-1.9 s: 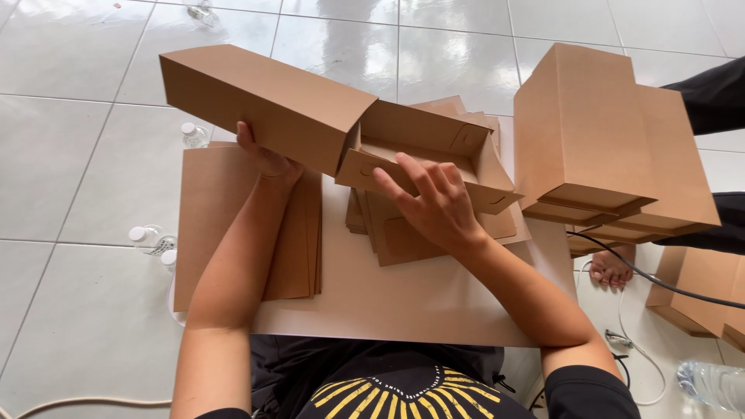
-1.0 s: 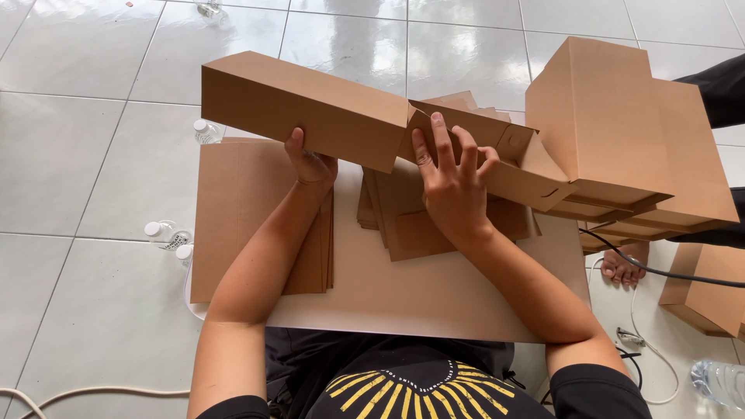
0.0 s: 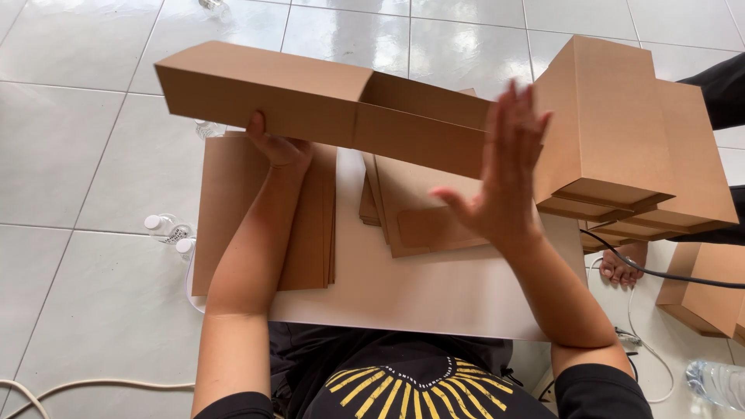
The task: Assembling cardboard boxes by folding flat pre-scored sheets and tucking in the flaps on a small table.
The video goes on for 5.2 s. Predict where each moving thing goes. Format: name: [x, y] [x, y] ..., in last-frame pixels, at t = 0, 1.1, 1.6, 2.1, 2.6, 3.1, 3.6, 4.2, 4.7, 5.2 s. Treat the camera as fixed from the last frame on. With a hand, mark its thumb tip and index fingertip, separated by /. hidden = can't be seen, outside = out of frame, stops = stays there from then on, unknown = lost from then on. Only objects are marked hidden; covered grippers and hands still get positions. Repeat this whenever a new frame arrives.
brown cardboard box sleeve: [263, 93] [237, 94] [243, 84] [282, 91] [248, 93] [261, 93] [283, 95] [302, 97] [309, 98] [313, 100]
folded cardboard inner tray: [442, 128] [407, 133] [418, 130] [420, 138] [384, 92] [402, 103] [402, 111] [407, 120] [413, 122] [417, 115]
left hand: [254, 115]/[264, 92] [212, 120]/[237, 91] [230, 119]/[248, 92] [261, 123]/[290, 97] [234, 114]/[273, 96] [246, 110]/[286, 98] [268, 110]/[309, 99] [284, 115]/[321, 103] [294, 119]/[328, 104] [303, 124]/[334, 104]
right hand: [429, 188]/[496, 102] [498, 187]/[489, 119] [509, 166]/[491, 125] [505, 171]/[485, 127] [494, 178]/[476, 123] [446, 200]/[466, 133] [433, 213]/[440, 137] [418, 216]/[423, 146] [412, 209]/[415, 145] [410, 207]/[413, 147]

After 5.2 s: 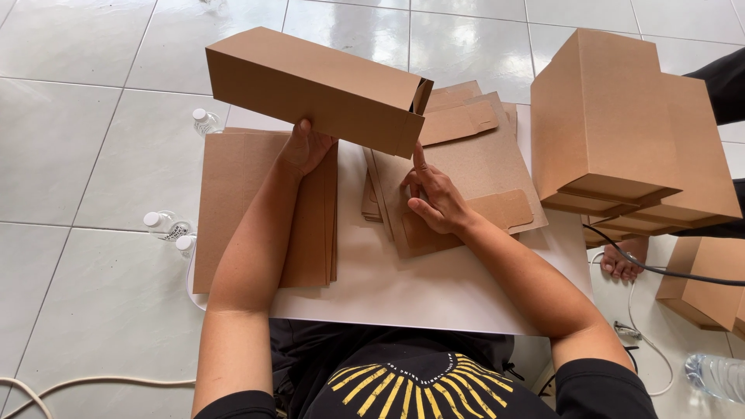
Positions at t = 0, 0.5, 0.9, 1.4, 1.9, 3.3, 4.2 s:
brown cardboard box sleeve: [312, 91] [318, 92] [323, 92] [323, 91] [322, 91] [349, 93] [340, 98]
folded cardboard inner tray: [418, 107] hidden hidden hidden hidden [404, 131] [369, 127]
left hand: [302, 116]/[333, 95] [318, 129]/[329, 101] [325, 134]/[331, 101] [323, 134]/[330, 103] [325, 134]/[330, 102] [377, 114]/[313, 86] [365, 107]/[289, 85]
right hand: [411, 201]/[414, 141] [411, 202]/[413, 142] [409, 201]/[412, 140] [408, 201]/[410, 141] [409, 201]/[411, 143] [399, 199]/[407, 170] [388, 215]/[389, 179]

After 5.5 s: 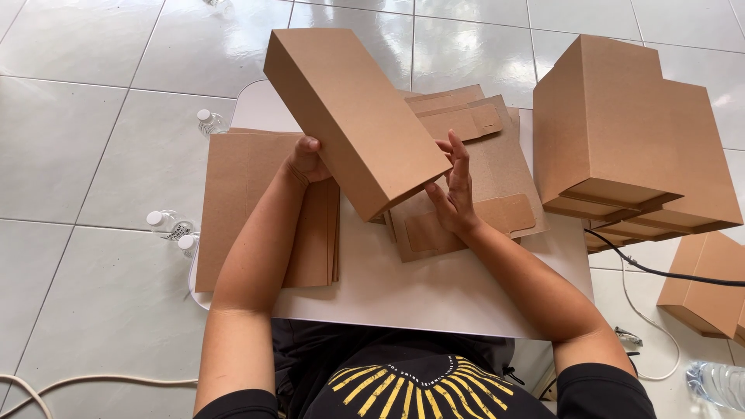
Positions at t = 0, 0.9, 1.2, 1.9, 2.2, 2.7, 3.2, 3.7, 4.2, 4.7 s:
brown cardboard box sleeve: [355, 120] [388, 106] [383, 103] [381, 84] [472, 81] [547, 99] [595, 105] [622, 126] [669, 109] [719, 131]
left hand: [315, 149]/[336, 130] [342, 108]/[362, 112] [354, 123]/[350, 112] [366, 99]/[324, 90] [470, 91]/[416, 76] [540, 122]/[494, 83] [576, 209]/[547, 109] [609, 218]/[583, 126] [665, 191]/[631, 112] [603, 197]/[616, 153]
right hand: [427, 184]/[452, 132] [433, 161]/[422, 141] [412, 175]/[414, 142] [432, 175]/[476, 108] [537, 151]/[541, 122] [635, 172]/[629, 148] [671, 197]/[672, 171] [708, 202]/[708, 179] outside outside

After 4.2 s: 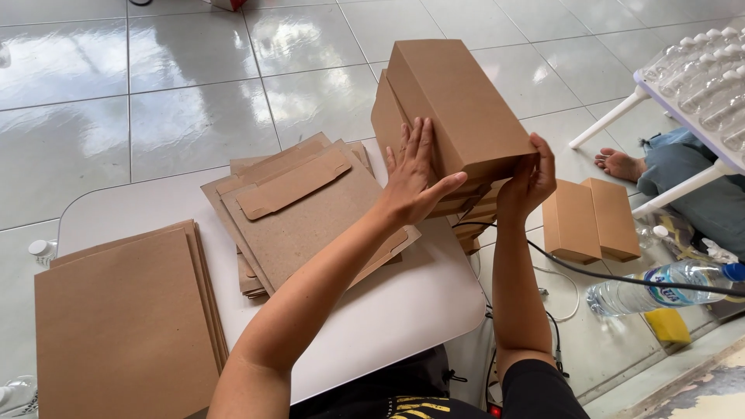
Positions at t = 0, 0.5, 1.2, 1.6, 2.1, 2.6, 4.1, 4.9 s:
brown cardboard box sleeve: [459, 107] [509, 111] [509, 113] [495, 123] stops
pre-scored cardboard sheet with flaps: [317, 219] [317, 219] [317, 219] [317, 219] [307, 230] [296, 219] [244, 193] [254, 194]
left hand: [468, 177]/[429, 119] [444, 190]/[440, 152] [443, 198]/[443, 151] [437, 225]/[449, 179] [270, 225]/[248, 194] [250, 196]/[211, 186] [192, 227]/[193, 236] [257, 253]/[263, 221]
right hand: [534, 152]/[530, 135] [582, 150]/[577, 139] [574, 157]/[576, 138] [524, 166]/[519, 155] [314, 252]/[306, 235] [285, 281]/[285, 225] [331, 194]/[330, 177] [326, 200]/[331, 171]

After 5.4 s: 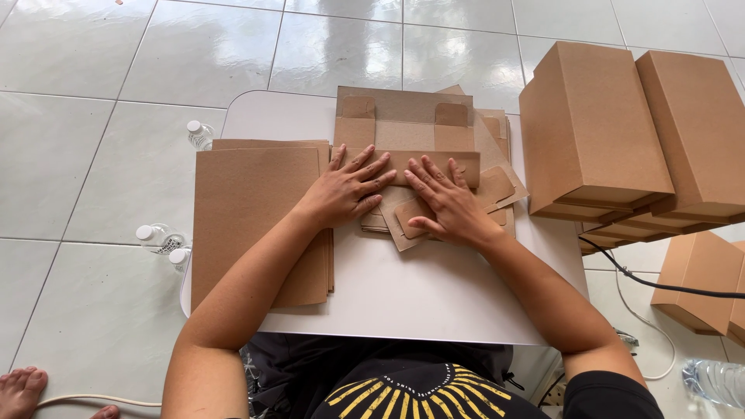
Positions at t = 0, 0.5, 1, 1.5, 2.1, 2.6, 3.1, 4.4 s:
left hand: [380, 198]/[396, 175] [379, 194]/[386, 166] [362, 170]/[368, 160] [364, 177]/[367, 177] [368, 168]/[373, 167] [365, 183]/[376, 176] [376, 174]/[369, 175] [375, 171]/[343, 117]
right hand: [405, 226]/[405, 174] [404, 226]/[417, 170] [409, 212]/[450, 166] [418, 206]/[450, 168] [405, 215]/[413, 163] [400, 231]/[421, 171] [410, 222]/[459, 178] [411, 214]/[428, 167]

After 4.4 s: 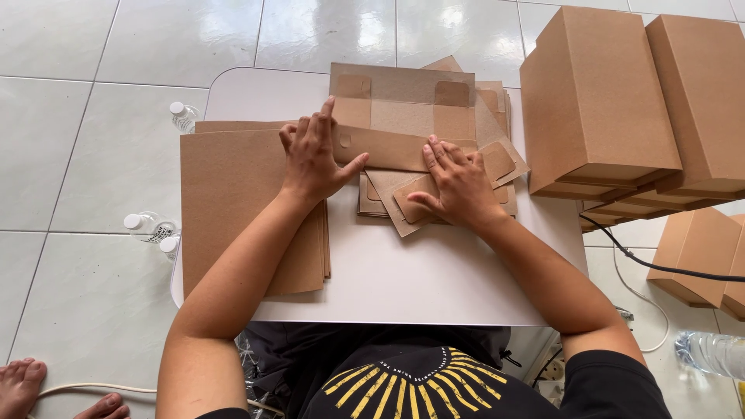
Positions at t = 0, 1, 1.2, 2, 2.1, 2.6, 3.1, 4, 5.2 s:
pre-scored cardboard sheet with flaps: [402, 119] [400, 130] [413, 140] [404, 131] [401, 131] [426, 122] [428, 123] [408, 124] [400, 119]
pre-scored cardboard sheet with flaps: [428, 177] [428, 177] [428, 177] [428, 177] [428, 177] [379, 107] [405, 132] [418, 178] [418, 178]
left hand: [369, 155]/[333, 98] [341, 132]/[282, 95] [331, 133]/[283, 94] [348, 165]/[349, 159] [349, 188]/[343, 133] [311, 116]/[290, 88] [338, 156]/[335, 137] [350, 147]/[338, 158] [369, 175]/[383, 162]
right hand: [408, 199]/[424, 149] [474, 139]/[482, 138] [474, 141]/[493, 136] [437, 156]/[452, 162] [441, 166]/[448, 170] [477, 149]/[473, 162] [500, 167]/[488, 162] [469, 147]/[474, 147] [407, 195]/[405, 149]

